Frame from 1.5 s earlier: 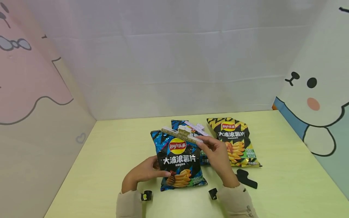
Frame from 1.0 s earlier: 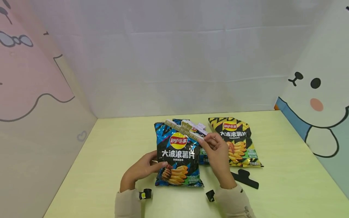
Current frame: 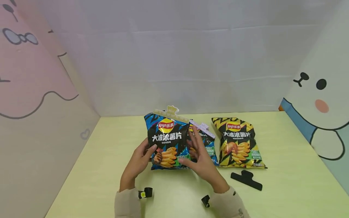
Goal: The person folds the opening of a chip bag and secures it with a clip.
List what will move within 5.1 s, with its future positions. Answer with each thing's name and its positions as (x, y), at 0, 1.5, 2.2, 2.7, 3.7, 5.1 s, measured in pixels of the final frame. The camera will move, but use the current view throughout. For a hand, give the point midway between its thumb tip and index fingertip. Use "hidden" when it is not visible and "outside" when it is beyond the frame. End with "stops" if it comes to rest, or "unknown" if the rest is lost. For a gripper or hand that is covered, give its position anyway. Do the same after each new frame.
blue chip bag with beige clip: (168, 140) (158, 138) (156, 139) (155, 141) stops
left hand: (156, 141) (147, 141) (147, 140) (145, 141) (142, 141) (161, 143)
right hand: (186, 142) (171, 145) (169, 148) (166, 149) (163, 152) (162, 153)

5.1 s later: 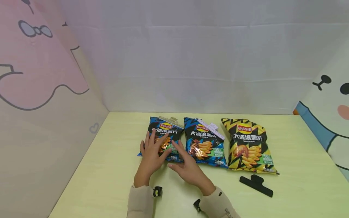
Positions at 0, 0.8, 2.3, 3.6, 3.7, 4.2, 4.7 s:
left hand: (169, 142) (176, 138) (206, 139) (236, 148) (238, 150) (241, 150) (243, 152)
right hand: (169, 152) (191, 139) (240, 127) (271, 136) (270, 136) (266, 139) (263, 140)

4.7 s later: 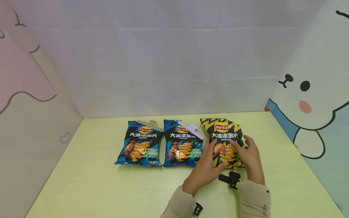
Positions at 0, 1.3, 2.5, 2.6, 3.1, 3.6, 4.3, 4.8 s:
yellow and black chip bag: (225, 143) (225, 143) (226, 139) (226, 138) (228, 136) (227, 134) stops
right hand: (238, 137) (238, 138) (241, 134) (242, 133) (246, 133) (245, 131) stops

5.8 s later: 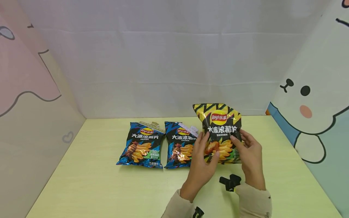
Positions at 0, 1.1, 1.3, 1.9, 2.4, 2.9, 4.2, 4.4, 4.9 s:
yellow and black chip bag: (221, 133) (217, 133) (215, 134) (211, 135) (207, 136) (204, 137) (203, 137) (204, 138) (205, 140)
left hand: (213, 141) (206, 138) (203, 137) (196, 135) (194, 135) (190, 134) (186, 133) (186, 133) (190, 134)
right hand: (237, 132) (232, 131) (230, 131) (227, 131) (224, 132) (221, 132) (222, 130) (224, 130) (226, 129)

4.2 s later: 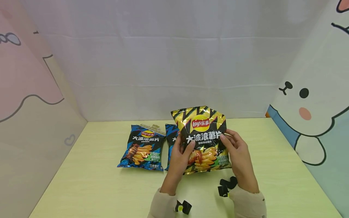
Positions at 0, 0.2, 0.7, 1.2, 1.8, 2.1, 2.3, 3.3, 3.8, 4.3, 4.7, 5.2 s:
yellow and black chip bag: (203, 139) (204, 140) (205, 142) (205, 143) (204, 144) (203, 145) (201, 147) (195, 150) (194, 151) (191, 155) (191, 156) (190, 158)
left hand: (186, 135) (187, 135) (190, 136) (190, 137) (191, 138) (189, 139) (187, 138) (182, 139) (182, 140) (180, 142) (179, 144) (180, 146)
right hand: (221, 132) (223, 131) (226, 131) (224, 133) (224, 134) (224, 135) (222, 136) (217, 138) (216, 139) (212, 141) (210, 142) (209, 144)

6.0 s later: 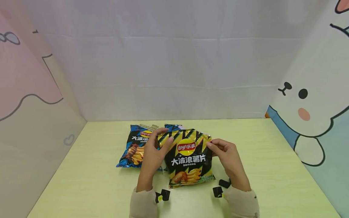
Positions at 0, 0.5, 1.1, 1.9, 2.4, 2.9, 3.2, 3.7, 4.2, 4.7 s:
left hand: (169, 134) (178, 133) (182, 132) (181, 132) (181, 133) (181, 133) (182, 134) (182, 135) (182, 136) (186, 137)
right hand: (207, 144) (206, 145) (204, 145) (205, 142) (204, 142) (204, 142) (204, 141) (200, 141) (198, 145) (198, 146)

